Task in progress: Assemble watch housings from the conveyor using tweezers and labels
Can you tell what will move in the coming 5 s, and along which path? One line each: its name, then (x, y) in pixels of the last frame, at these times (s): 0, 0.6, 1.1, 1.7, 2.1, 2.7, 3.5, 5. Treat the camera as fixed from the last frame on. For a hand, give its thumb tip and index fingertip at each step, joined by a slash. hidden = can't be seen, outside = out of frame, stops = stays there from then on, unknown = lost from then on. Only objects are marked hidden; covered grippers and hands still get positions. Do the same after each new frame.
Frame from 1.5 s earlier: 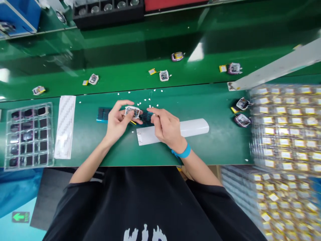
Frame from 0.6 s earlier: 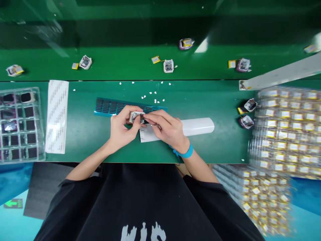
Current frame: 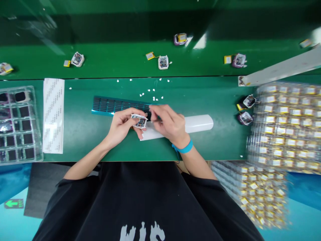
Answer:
white watch housing with yellow battery: (139, 121) (139, 121) (137, 123) (136, 124) (139, 120) (135, 135) (133, 133) (149, 127)
metal tweezers: (156, 120) (152, 127) (156, 119) (154, 111) (161, 111) (162, 125) (169, 122) (180, 122)
left hand: (141, 119)/(145, 117) (145, 117)/(139, 115) (139, 117)/(137, 120) (141, 118)/(136, 119) (145, 118)/(140, 114) (137, 137)/(143, 135) (136, 132)/(138, 129) (148, 127)/(153, 125)
right hand: (156, 113)/(146, 106) (153, 119)/(141, 114) (143, 117)/(137, 115) (138, 116)/(140, 118) (145, 111)/(144, 117) (160, 120)/(154, 127) (169, 116)/(160, 124) (176, 121)/(168, 120)

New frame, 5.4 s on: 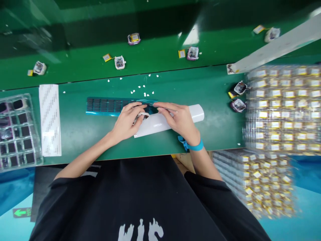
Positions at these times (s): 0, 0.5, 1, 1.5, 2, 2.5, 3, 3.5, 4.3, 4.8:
white watch housing with yellow battery: (143, 116) (142, 121) (104, 93) (104, 95) (102, 95) (101, 96) (72, 68) (64, 65) stops
white watch housing with yellow battery: (120, 63) (120, 63) (120, 63) (120, 63) (120, 63) (120, 63) (120, 63) (95, 67) (124, 107) (126, 109)
metal tweezers: (167, 109) (177, 89) (139, 115) (139, 122) (138, 120) (142, 118) (146, 114) (153, 107) (143, 114) (144, 119)
left hand: (143, 116)/(146, 116) (142, 115)/(146, 116) (122, 97)/(119, 99) (122, 99)/(115, 104) (123, 98)/(118, 98) (123, 98)/(118, 96) (94, 71)/(81, 69) (107, 70)/(99, 64) (134, 105)/(126, 104) (133, 106)/(128, 106)
right hand: (158, 108)/(152, 105) (169, 87)/(160, 80) (137, 117)/(127, 117) (135, 118)/(126, 119) (136, 118)/(123, 116) (137, 114)/(126, 112) (142, 111)/(130, 106) (146, 105)/(137, 105) (137, 109)/(132, 107) (143, 108)/(132, 107)

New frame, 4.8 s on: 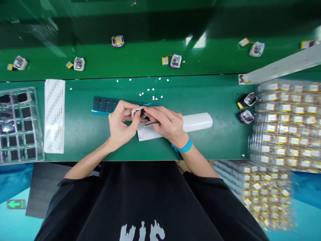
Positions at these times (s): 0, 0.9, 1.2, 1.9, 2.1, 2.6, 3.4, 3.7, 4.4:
white watch housing with yellow battery: (139, 114) (137, 113) (138, 114) (140, 115) (143, 118) (140, 117) (140, 118) (138, 119) (142, 133)
metal tweezers: (152, 123) (151, 124) (152, 126) (158, 119) (157, 120) (155, 119) (150, 122) (147, 126) (176, 115)
left hand: (145, 110)/(138, 110) (142, 113)/(135, 112) (141, 113)/(134, 112) (146, 111)/(143, 110) (149, 115)/(147, 114) (148, 112)/(142, 111) (143, 115)/(142, 113) (142, 113)/(139, 113) (144, 128)/(143, 127)
right hand: (153, 112)/(141, 111) (150, 114)/(139, 113) (152, 115)/(141, 111) (152, 110)/(145, 110) (152, 111)/(144, 110) (153, 109)/(144, 104) (152, 113)/(141, 112) (150, 116)/(139, 110) (169, 104)/(155, 118)

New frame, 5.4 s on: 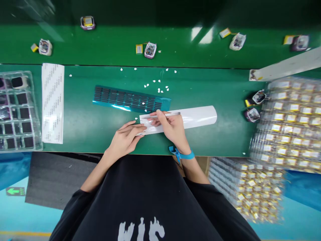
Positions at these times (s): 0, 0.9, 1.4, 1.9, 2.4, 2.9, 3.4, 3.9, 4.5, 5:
white watch housing with yellow battery: (139, 131) (147, 127) (149, 131) (149, 130) (153, 114) (154, 107) (130, 77) (138, 90) (135, 93) (135, 94)
metal tweezers: (161, 116) (171, 124) (180, 126) (180, 127) (187, 109) (174, 110) (188, 96) (168, 109) (158, 117) (154, 119)
left hand: (143, 134)/(146, 132) (153, 135)/(152, 119) (155, 138)/(156, 122) (153, 132)/(155, 122) (152, 114)/(159, 113) (151, 109)/(158, 110) (134, 74)/(133, 80) (142, 90)/(141, 94) (139, 92)/(131, 93) (141, 92)/(127, 99)
right hand: (155, 111)/(149, 119) (168, 118)/(156, 124) (171, 121)/(157, 125) (168, 123)/(157, 127) (176, 107)/(168, 105) (166, 109)/(158, 107) (176, 92)/(166, 83) (161, 105)/(153, 99) (151, 113)/(143, 108) (147, 115)/(138, 112)

